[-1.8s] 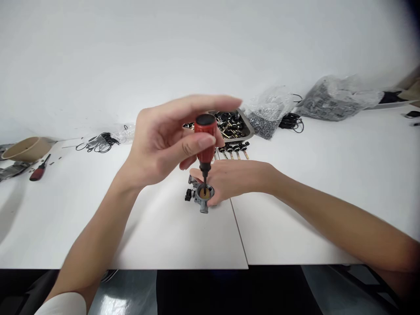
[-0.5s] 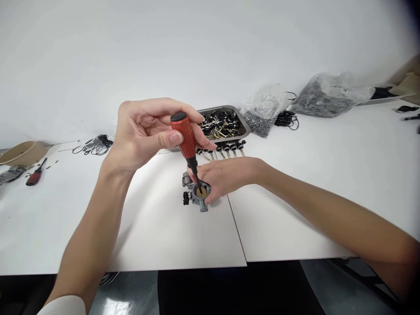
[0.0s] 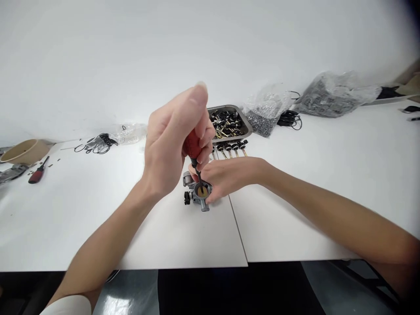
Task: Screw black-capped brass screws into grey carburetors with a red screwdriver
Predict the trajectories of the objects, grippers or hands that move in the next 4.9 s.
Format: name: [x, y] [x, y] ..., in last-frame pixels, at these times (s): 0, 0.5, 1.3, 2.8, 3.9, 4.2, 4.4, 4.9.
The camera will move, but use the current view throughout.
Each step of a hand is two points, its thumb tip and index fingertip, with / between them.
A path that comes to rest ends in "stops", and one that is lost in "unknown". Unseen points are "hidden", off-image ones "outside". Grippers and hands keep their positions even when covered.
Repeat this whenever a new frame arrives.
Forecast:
red-handled screwdriver: [194, 154] [195, 156] [195, 157] [188, 162] [191, 153] [189, 155] [188, 158] [189, 151]
left hand: [208, 95]/[196, 138] [218, 97]/[187, 129] [209, 115]/[218, 110] [204, 130]/[194, 130] [207, 96]/[207, 100] [211, 98]/[206, 100] [209, 109]/[205, 103] [217, 103]/[214, 96]

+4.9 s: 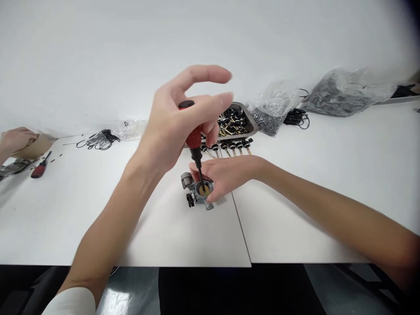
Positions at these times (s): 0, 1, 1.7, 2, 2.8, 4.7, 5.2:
red-handled screwdriver: [195, 147] [189, 145] [183, 151] [190, 152] [153, 126] [195, 165] [195, 165]
left hand: [229, 95]/[224, 87] [210, 73]/[203, 95] [187, 71]/[183, 108] [225, 79]/[217, 92] [141, 67]/[137, 78] [172, 157]/[174, 158] [163, 156]/[167, 158]

